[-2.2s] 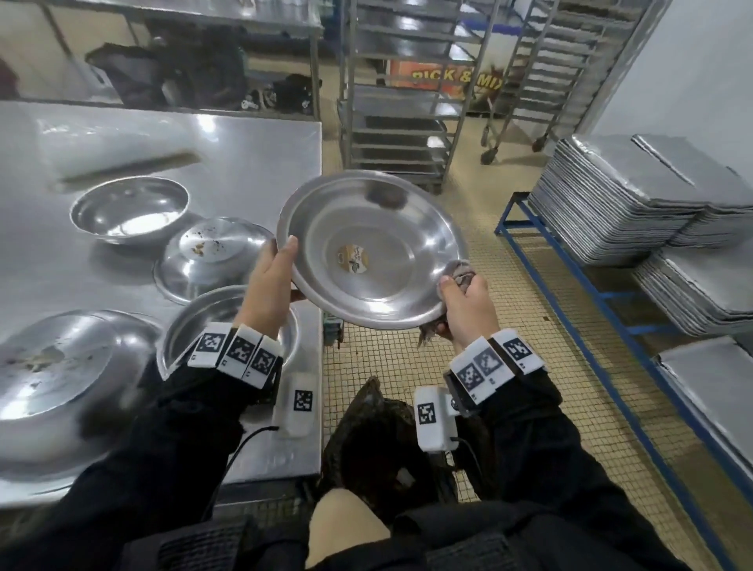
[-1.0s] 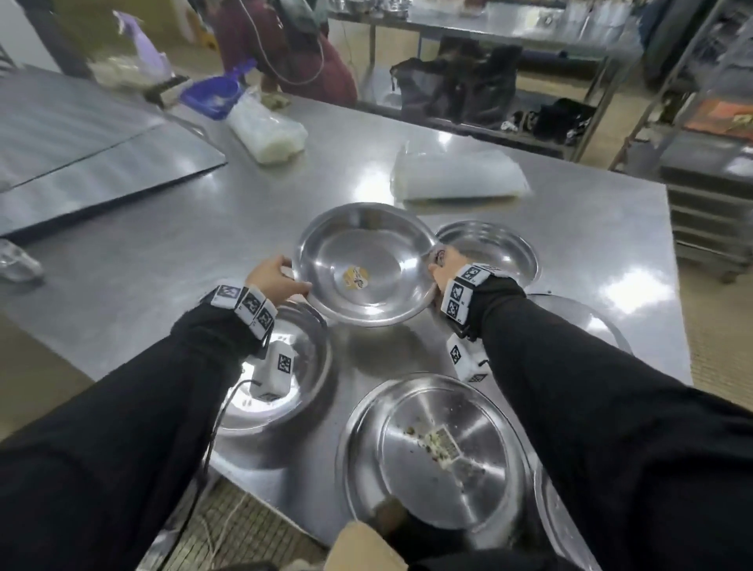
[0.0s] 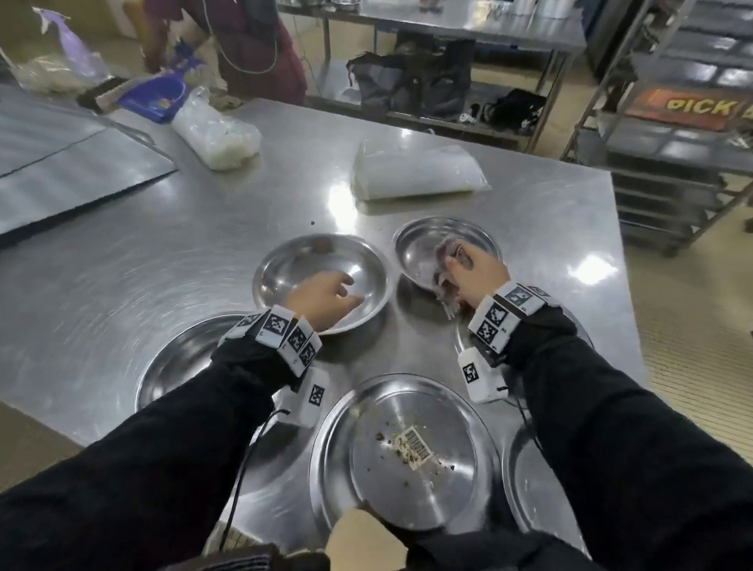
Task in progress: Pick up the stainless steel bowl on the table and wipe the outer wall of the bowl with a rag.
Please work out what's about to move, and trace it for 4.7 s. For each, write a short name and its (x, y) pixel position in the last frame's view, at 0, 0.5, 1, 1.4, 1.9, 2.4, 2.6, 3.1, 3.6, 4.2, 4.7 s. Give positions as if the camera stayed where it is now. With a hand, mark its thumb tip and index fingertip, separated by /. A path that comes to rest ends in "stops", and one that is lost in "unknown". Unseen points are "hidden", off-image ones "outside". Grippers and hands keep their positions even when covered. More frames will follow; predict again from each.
medium steel bowl with sticker: (553, 327) (527, 345) (536, 346) (549, 341) (574, 339) (665, 348) (724, 401) outside outside outside outside
small gray rag: (448, 268) (604, 335) (604, 330) (627, 330) (657, 323) outside outside outside outside outside outside
left hand: (363, 294)/(353, 282) (502, 338)/(470, 334) (516, 342)/(490, 349) (542, 326)/(495, 337) (566, 318)/(542, 328) (621, 287)/(616, 311) (660, 328)/(666, 353) (752, 410)/outside (734, 427)/(740, 440) outside/(751, 447) outside
right hand: (454, 259)/(452, 245) (605, 335)/(598, 338) (603, 333)/(605, 352) (620, 332)/(619, 342) (658, 323)/(648, 336) outside outside outside outside outside outside

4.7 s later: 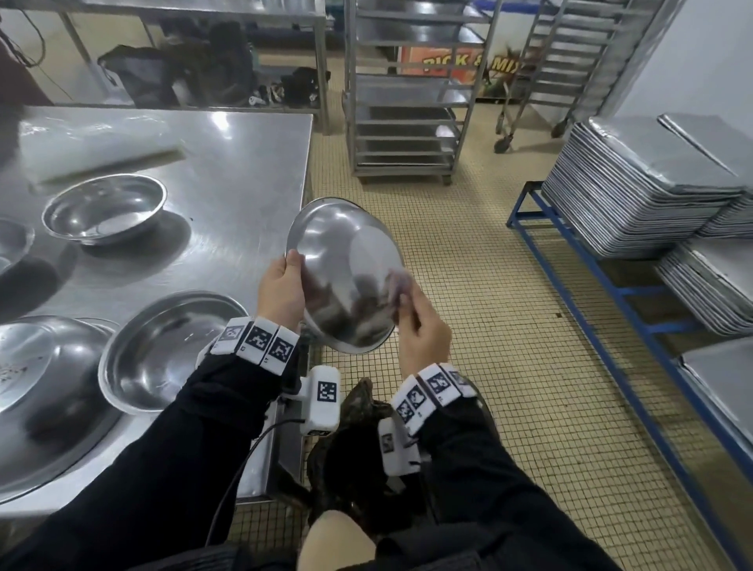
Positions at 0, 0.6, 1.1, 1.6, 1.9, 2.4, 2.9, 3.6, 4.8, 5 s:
medium steel bowl with sticker: (345, 276) (352, 259) (353, 275) (333, 268) (332, 281) (332, 304) (335, 296) (356, 331) (362, 318) (355, 321)
small gray rag: (398, 286) (399, 297) (390, 217) (373, 293) (331, 268) (377, 249) (385, 242) (403, 276) (428, 290) (365, 269)
left hand: (295, 248)/(315, 262) (284, 236)/(308, 246) (294, 241)/(315, 259) (263, 249)/(286, 258) (273, 252)/(294, 267) (279, 259)/(287, 290) (288, 253)/(297, 285) (326, 281)/(330, 268) (308, 259)/(312, 297) (323, 258)/(323, 297)
right hand: (394, 298)/(398, 272) (396, 308)/(406, 272) (394, 220)/(398, 205) (370, 305)/(381, 269) (338, 280)/(339, 245) (383, 253)/(385, 240) (391, 249)/(389, 241) (407, 279)/(401, 276) (432, 290)/(429, 284) (381, 271)/(385, 248)

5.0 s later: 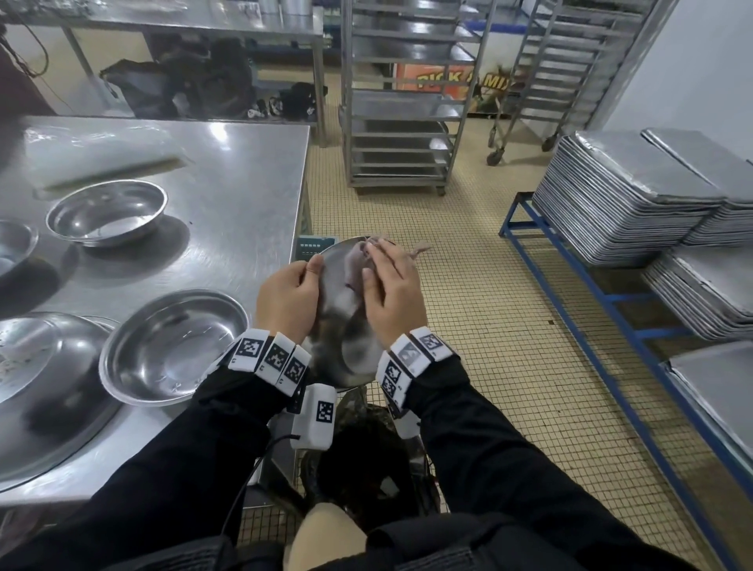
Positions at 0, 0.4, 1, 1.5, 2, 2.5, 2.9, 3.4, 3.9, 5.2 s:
medium steel bowl with sticker: (347, 313) (360, 320) (366, 331) (351, 339) (359, 320) (353, 312) (359, 309) (367, 331) (361, 335) (362, 311)
small gray rag: (356, 265) (424, 287) (413, 277) (380, 282) (396, 273) (362, 259) (425, 271) (422, 276) (402, 277) (428, 259)
left hand: (317, 253)/(317, 291) (306, 261)/(305, 303) (331, 283)/(330, 268) (333, 276)/(322, 302) (328, 264)/(335, 283) (318, 260)/(327, 279) (304, 256)/(308, 288) (328, 275)/(329, 264) (333, 272)/(325, 300) (308, 257)/(318, 288)
right hand: (372, 266)/(376, 245) (428, 291)/(422, 282) (417, 283)/(413, 280) (389, 284)/(386, 274) (407, 283)/(408, 274) (370, 269)/(374, 250) (429, 275)/(423, 268) (422, 280)/(417, 280) (410, 278)/(409, 272) (433, 267)/(429, 261)

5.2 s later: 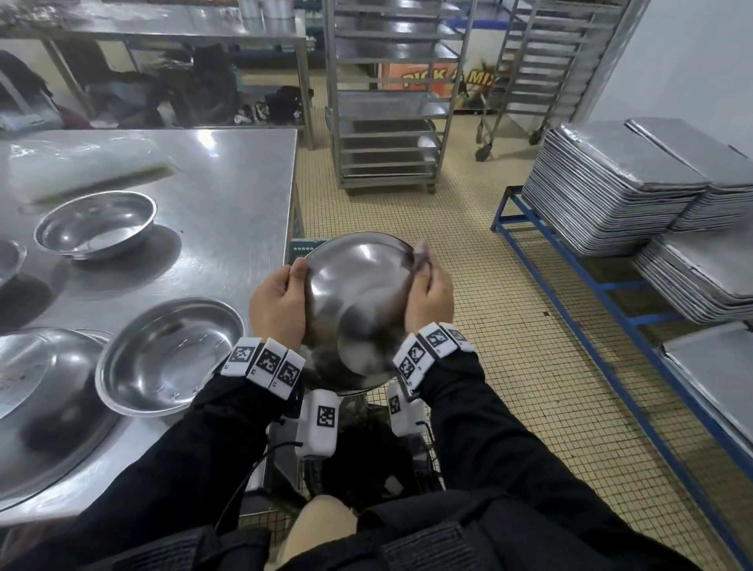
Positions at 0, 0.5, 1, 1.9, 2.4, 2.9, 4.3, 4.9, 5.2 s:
medium steel bowl with sticker: (356, 311) (372, 314) (358, 340) (392, 310) (371, 257) (346, 297) (346, 243) (338, 230) (334, 227)
small gray rag: (420, 257) (446, 265) (384, 273) hidden hidden (409, 291) (352, 324) (341, 286) (338, 283)
left hand: (300, 260)/(312, 291) (314, 283)/(316, 264) (337, 282)/(336, 306) (345, 273)/(347, 303) (334, 296)/(333, 286) (300, 286)/(307, 278) (297, 276)/(303, 278) (286, 242)/(292, 240) (286, 245)/(297, 249)
right hand: (426, 264)/(421, 259) (445, 268)/(440, 268) (395, 286)/(392, 264) (449, 285)/(428, 300) (427, 289)/(427, 300) (412, 290)/(415, 286) (362, 318)/(353, 310) (351, 293)/(351, 271) (353, 289)/(356, 267)

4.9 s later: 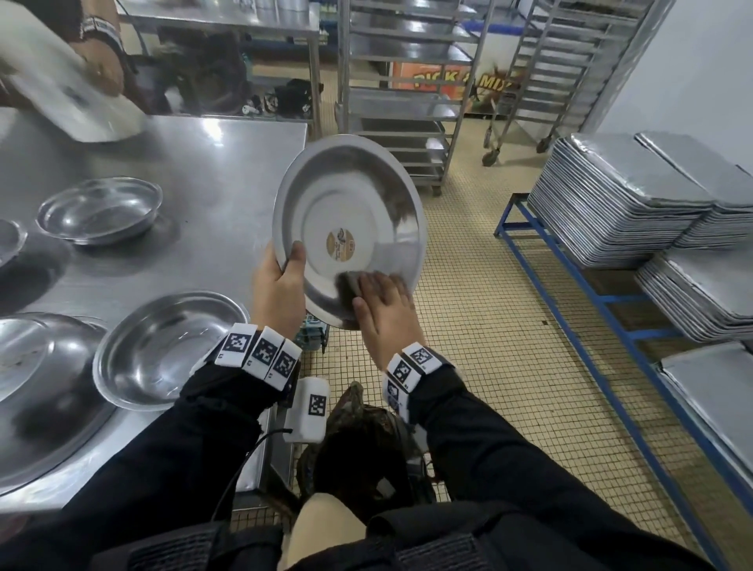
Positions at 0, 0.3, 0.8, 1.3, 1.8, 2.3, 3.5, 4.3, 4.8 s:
medium steel bowl with sticker: (349, 231) (346, 228) (369, 277) (354, 231) (331, 245) (336, 250) (342, 239) (317, 256) (333, 241)
small gray rag: (349, 287) (346, 284) (465, 269) (450, 263) (347, 294) (358, 290) (420, 289) (289, 313) (315, 299)
left hand: (297, 241)/(302, 239) (297, 243)/(307, 248) (314, 277)/(324, 282) (321, 282)/(302, 242) (279, 255)/(285, 259) (284, 250)/(291, 265) (321, 285)/(318, 274) (268, 271)/(276, 280) (283, 248)/(291, 262)
right hand: (359, 296)/(359, 272) (362, 292)/(364, 269) (444, 275)/(463, 265) (435, 261)/(436, 260) (341, 299)/(351, 286) (347, 306)/(350, 284) (407, 277)/(407, 284) (301, 319)/(298, 295) (317, 325)/(317, 294)

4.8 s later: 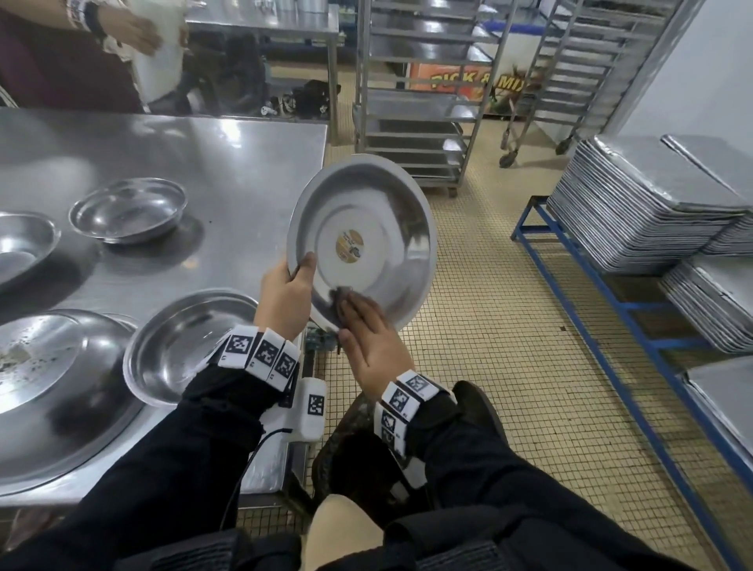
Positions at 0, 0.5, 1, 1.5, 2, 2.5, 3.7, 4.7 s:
medium steel bowl with sticker: (361, 245) (377, 278) (368, 254) (357, 244) (362, 249) (361, 243) (341, 233) (345, 244)
small gray rag: (341, 303) (453, 252) (453, 281) (437, 293) (337, 299) (340, 295) (416, 305) (336, 302)
left hand: (311, 251)/(319, 265) (328, 274)/(338, 288) (327, 281)/(291, 246) (321, 288)/(297, 246) (310, 270)/(316, 278) (311, 258)/(318, 268) (301, 280)/(304, 261) (299, 270)/(305, 255)
right hand: (343, 328)/(343, 297) (433, 277)/(459, 244) (438, 275)/(443, 278) (431, 283)/(425, 286) (343, 306)/(338, 284) (343, 319)/(342, 286) (425, 278)/(415, 281) (357, 310)/(352, 296)

